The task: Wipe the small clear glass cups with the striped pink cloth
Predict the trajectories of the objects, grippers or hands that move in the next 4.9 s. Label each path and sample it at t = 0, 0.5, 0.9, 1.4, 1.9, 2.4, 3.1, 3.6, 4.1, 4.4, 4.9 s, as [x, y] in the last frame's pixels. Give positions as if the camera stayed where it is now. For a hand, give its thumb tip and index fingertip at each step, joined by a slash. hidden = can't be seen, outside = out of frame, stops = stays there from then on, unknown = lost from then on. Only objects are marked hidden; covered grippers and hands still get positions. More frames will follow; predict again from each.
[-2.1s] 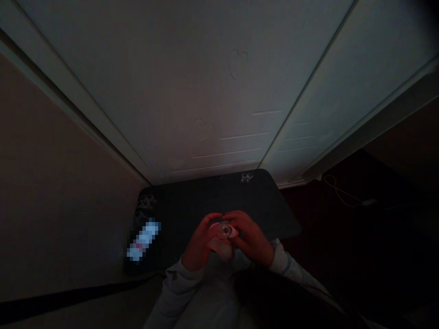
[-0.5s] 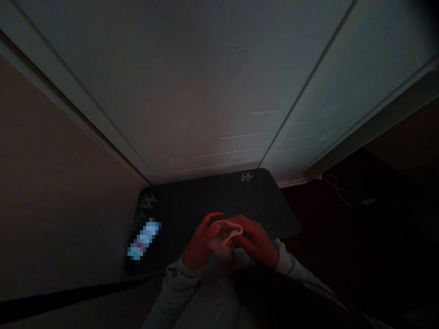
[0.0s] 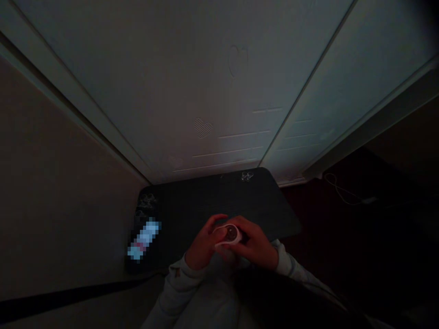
right hand: [222, 247]/[223, 232] [221, 245]/[221, 237] [220, 244]/[219, 239] [225, 241]/[219, 234] [226, 242]/[220, 232] [226, 240]/[218, 223] [228, 244]/[220, 229] [223, 247]/[218, 229] [224, 245]/[220, 229] [227, 243]/[221, 226] [224, 255]/[220, 236]

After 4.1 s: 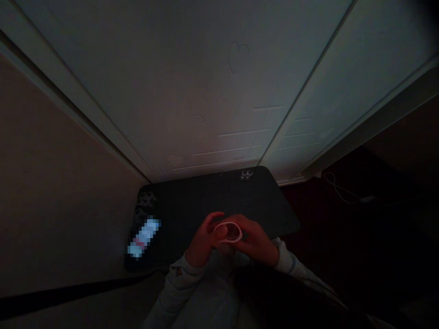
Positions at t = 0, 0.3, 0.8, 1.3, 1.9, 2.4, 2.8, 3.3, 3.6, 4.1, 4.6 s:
striped pink cloth: [226, 239] [225, 237] [228, 246] [231, 247] [226, 243] [227, 232] [226, 228] [221, 232] [222, 235] [221, 232] [227, 223]
small clear glass cup: [230, 231] [226, 228] [230, 238] [227, 240] [227, 235] [229, 227] [231, 221] [227, 224] [228, 227] [228, 226] [233, 223]
left hand: [225, 226]/[222, 215] [222, 224]/[220, 214] [227, 230]/[228, 220] [225, 232]/[228, 222] [222, 231]/[225, 218] [209, 214]/[221, 215] [225, 222]/[220, 210] [219, 221]/[215, 210] [222, 224]/[220, 212] [221, 226]/[215, 208] [220, 221]/[207, 202]
right hand: [224, 242]/[220, 226] [227, 241]/[221, 224] [224, 253]/[220, 234] [227, 256]/[222, 238] [227, 249]/[221, 231] [229, 232]/[230, 218] [225, 228]/[229, 217] [224, 232]/[220, 219] [224, 235]/[219, 225] [226, 234]/[220, 223] [232, 227]/[227, 219]

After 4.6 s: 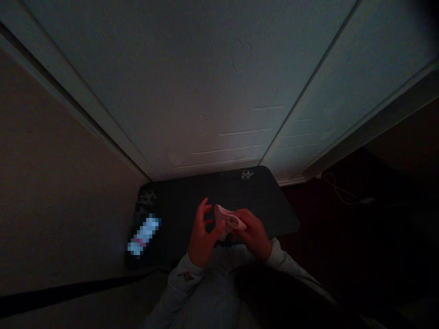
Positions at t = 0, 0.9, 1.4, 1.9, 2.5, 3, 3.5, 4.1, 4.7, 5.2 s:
striped pink cloth: [227, 222] [230, 217] [235, 228] [235, 222] [236, 227] [239, 228] [237, 227] [238, 232] [235, 238] [234, 237]
small clear glass cup: [233, 222] [223, 225] [222, 229] [222, 225] [222, 231] [225, 227] [223, 228] [227, 222] [226, 227] [224, 226]
left hand: [220, 220]/[207, 200] [226, 230]/[225, 217] [228, 231]/[228, 219] [223, 224]/[222, 211] [230, 235]/[230, 215] [229, 234]/[227, 221] [232, 235]/[229, 221] [225, 228]/[222, 218] [223, 232]/[223, 218] [221, 232]/[220, 219]
right hand: [232, 226]/[227, 218] [234, 221]/[228, 228] [233, 223]/[224, 230] [244, 222]/[227, 229] [235, 223]/[229, 214] [239, 216]/[239, 217] [234, 218]/[235, 218] [248, 212]/[235, 217] [237, 231]/[234, 228] [235, 228]/[229, 223]

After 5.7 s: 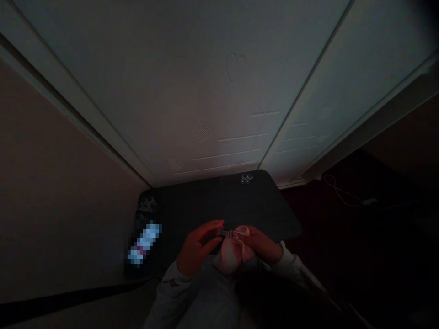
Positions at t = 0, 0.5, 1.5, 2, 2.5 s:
striped pink cloth: [233, 249] [231, 236] [233, 236] [236, 224] [231, 222]
small clear glass cup: [225, 234] [222, 233] [221, 232] [220, 223] [224, 228]
left hand: [220, 239]/[222, 225] [217, 232]/[216, 227] [221, 234]/[220, 225] [220, 228]/[214, 220] [226, 233]/[222, 226]
right hand: [233, 237]/[233, 239] [233, 233]/[228, 230] [234, 236]/[233, 228] [254, 210]/[231, 212] [231, 225]/[224, 218]

